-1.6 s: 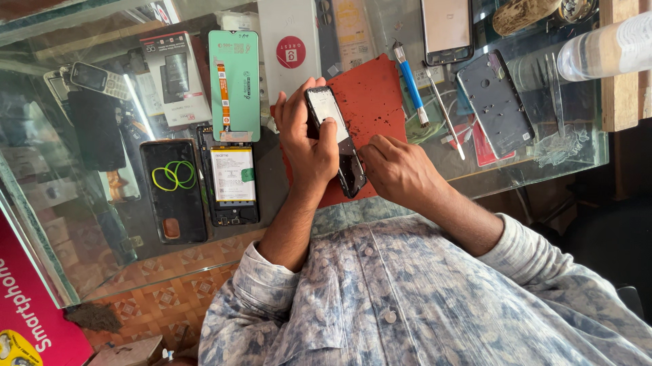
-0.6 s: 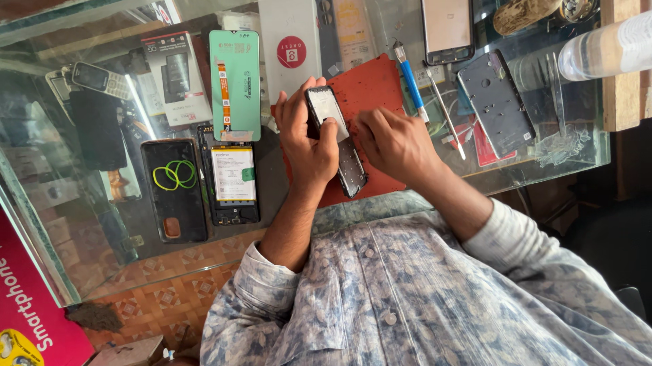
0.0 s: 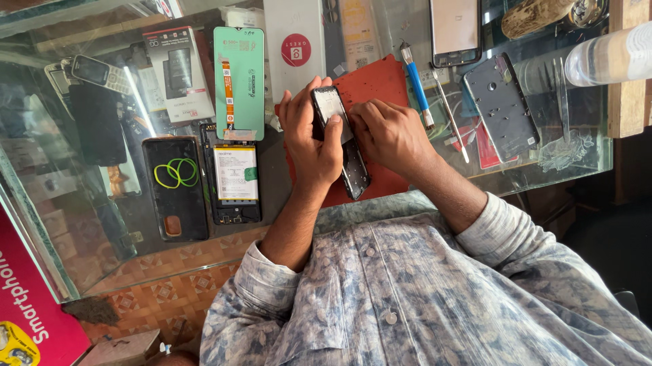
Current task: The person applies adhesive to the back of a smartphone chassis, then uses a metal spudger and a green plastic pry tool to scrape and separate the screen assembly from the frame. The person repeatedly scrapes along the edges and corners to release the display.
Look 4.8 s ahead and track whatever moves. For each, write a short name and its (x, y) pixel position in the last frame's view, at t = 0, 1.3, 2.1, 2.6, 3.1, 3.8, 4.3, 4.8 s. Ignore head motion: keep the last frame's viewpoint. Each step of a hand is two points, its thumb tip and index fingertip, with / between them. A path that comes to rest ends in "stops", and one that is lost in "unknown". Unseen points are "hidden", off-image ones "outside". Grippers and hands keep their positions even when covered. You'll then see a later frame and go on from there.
right hand: (354, 121)/(358, 116) (356, 124)/(359, 118) (366, 146)/(364, 136) (371, 163)/(370, 153) (370, 165)/(372, 159) (378, 156)/(375, 146) (373, 160)/(375, 158) (373, 163)/(381, 163)

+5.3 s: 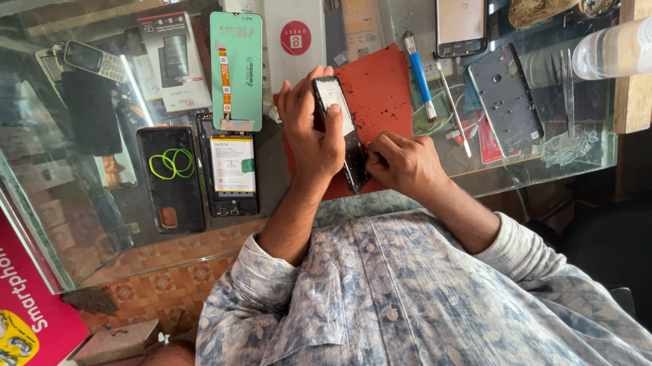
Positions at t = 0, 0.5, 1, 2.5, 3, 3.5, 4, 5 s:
black and white smartphone chassis: (342, 133) (341, 133) (339, 132) (340, 131) (340, 132) (341, 134) (318, 128) (325, 132)
small metal blade: hidden hidden hidden hidden hidden (377, 151) (384, 125) (362, 123)
left hand: (335, 106)/(321, 68) (332, 106)/(320, 68) (336, 101)/(317, 64) (333, 103)/(319, 65) (333, 103)/(319, 65) (341, 107)/(308, 69) (318, 121)/(282, 110) (328, 128)/(287, 107)
right hand: (374, 156)/(377, 152) (373, 154)/(378, 153) (371, 154)/(376, 154) (371, 154)/(385, 162) (373, 158)/(379, 158) (387, 157)/(386, 153) (389, 137)/(387, 133) (369, 137)/(368, 128)

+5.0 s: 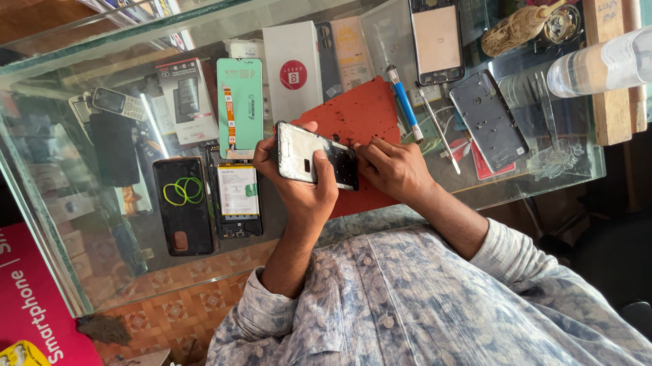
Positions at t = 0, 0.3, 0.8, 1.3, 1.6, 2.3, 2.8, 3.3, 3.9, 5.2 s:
black and white smartphone chassis: (317, 157) (319, 167) (323, 178) (322, 176) (311, 150) (312, 145) (320, 171) (315, 162) (319, 160) (326, 161)
blue-handled scraper tool: (404, 103) (404, 103) (404, 103) (404, 103) (404, 103) (404, 103) (404, 103) (404, 103) (401, 98) (330, 114)
left hand: (320, 153)/(281, 136) (324, 163)/(288, 145) (329, 169)/(289, 155) (328, 167)/(288, 150) (315, 145)/(277, 112) (313, 141)/(280, 104) (327, 164)/(287, 141) (321, 157)/(278, 131) (313, 131)/(308, 113) (315, 130)/(314, 124)
right hand: (361, 159)/(359, 150) (364, 166)/(366, 159) (365, 164)/(371, 162) (364, 163)/(370, 160) (361, 157)/(360, 149) (361, 161)/(367, 158) (363, 169)/(367, 163) (362, 164)/(368, 161) (381, 130)/(378, 118) (339, 131)/(333, 120)

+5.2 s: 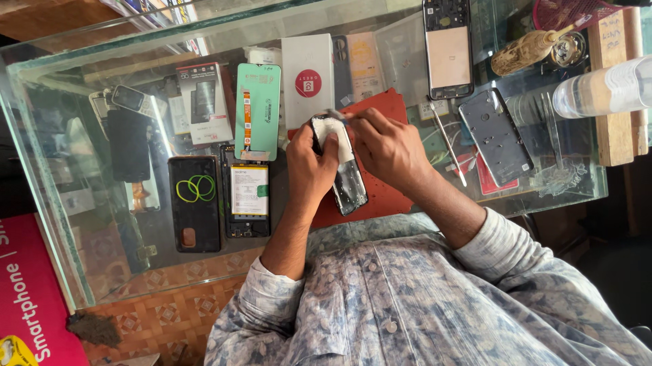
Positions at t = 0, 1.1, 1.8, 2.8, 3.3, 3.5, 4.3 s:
black and white smartphone chassis: (340, 164) (341, 164) (341, 160) (343, 156) (330, 164) (328, 164) (337, 181)
blue-handled scraper tool: (346, 119) (338, 117) hidden (385, 206) (390, 175) (395, 178) (386, 181)
left hand: (332, 133)/(331, 127) (333, 135)/(330, 129) (333, 131)/(330, 126) (337, 129)/(333, 125) (336, 161)/(304, 144) (333, 162)/(299, 143) (345, 171)/(317, 165)
right hand: (355, 134)/(351, 124) (359, 125)/(345, 114) (391, 185)/(378, 163) (404, 225)/(391, 201) (395, 188)/(381, 159) (392, 191)/(377, 157) (384, 203)/(377, 162)

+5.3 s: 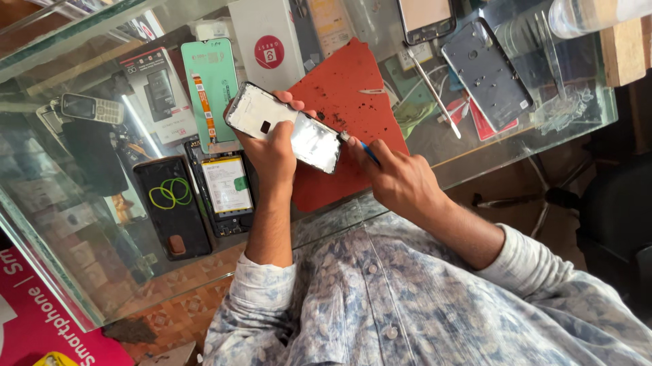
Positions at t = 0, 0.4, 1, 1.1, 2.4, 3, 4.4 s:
black and white smartphone chassis: (284, 127) (283, 128) (294, 152) (302, 164) (285, 130) (293, 153) (313, 174)
blue-handled scraper tool: (370, 154) (368, 152) (382, 155) (379, 168) (368, 158) (374, 169) (382, 196)
left hand: (288, 122)/(257, 89) (287, 122)/(256, 90) (301, 149)/(248, 127) (311, 152)/(267, 143) (291, 125)/(256, 92) (297, 149)/(242, 123) (322, 162)/(290, 166)
right hand: (375, 170)/(350, 138) (375, 169)/(350, 134) (376, 171)/(358, 136) (377, 181)/(360, 146) (374, 173)/(348, 140) (381, 189)/(359, 155) (385, 213)/(366, 176)

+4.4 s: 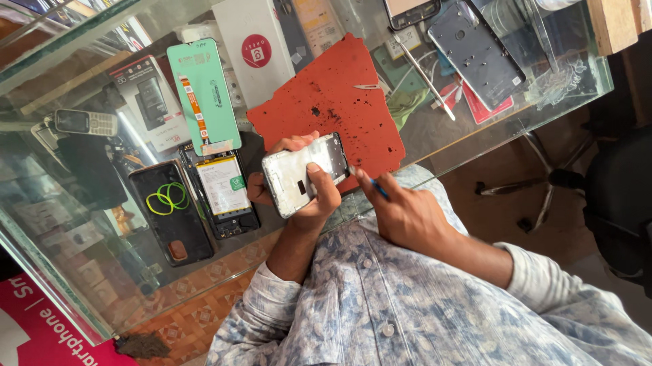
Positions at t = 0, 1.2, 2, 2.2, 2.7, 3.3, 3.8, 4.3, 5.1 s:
black and white smartphone chassis: (306, 173) (303, 159) (294, 149) (281, 153) (285, 165) (289, 169) (281, 152) (280, 150) (284, 158)
blue-handled scraper tool: (379, 189) (407, 103) (389, 81) stops
green plastic brush tool: hidden hidden hidden hidden (375, 146) (340, 149) (333, 146) (341, 148) (341, 148)
left hand: (314, 161)/(281, 167) (303, 149)/(270, 120) (297, 151)/(262, 129) (283, 152)/(240, 135) (294, 158)/(240, 148) (297, 161)/(245, 153) (288, 145)/(242, 125) (288, 145)/(247, 124) (294, 152)/(244, 136)
right hand: (383, 206)/(361, 171) (396, 134)/(389, 88) outside outside (377, 158)/(375, 149) (381, 182)/(353, 141) (376, 172)/(338, 135) (383, 168)/(344, 137) (383, 184)/(349, 143)

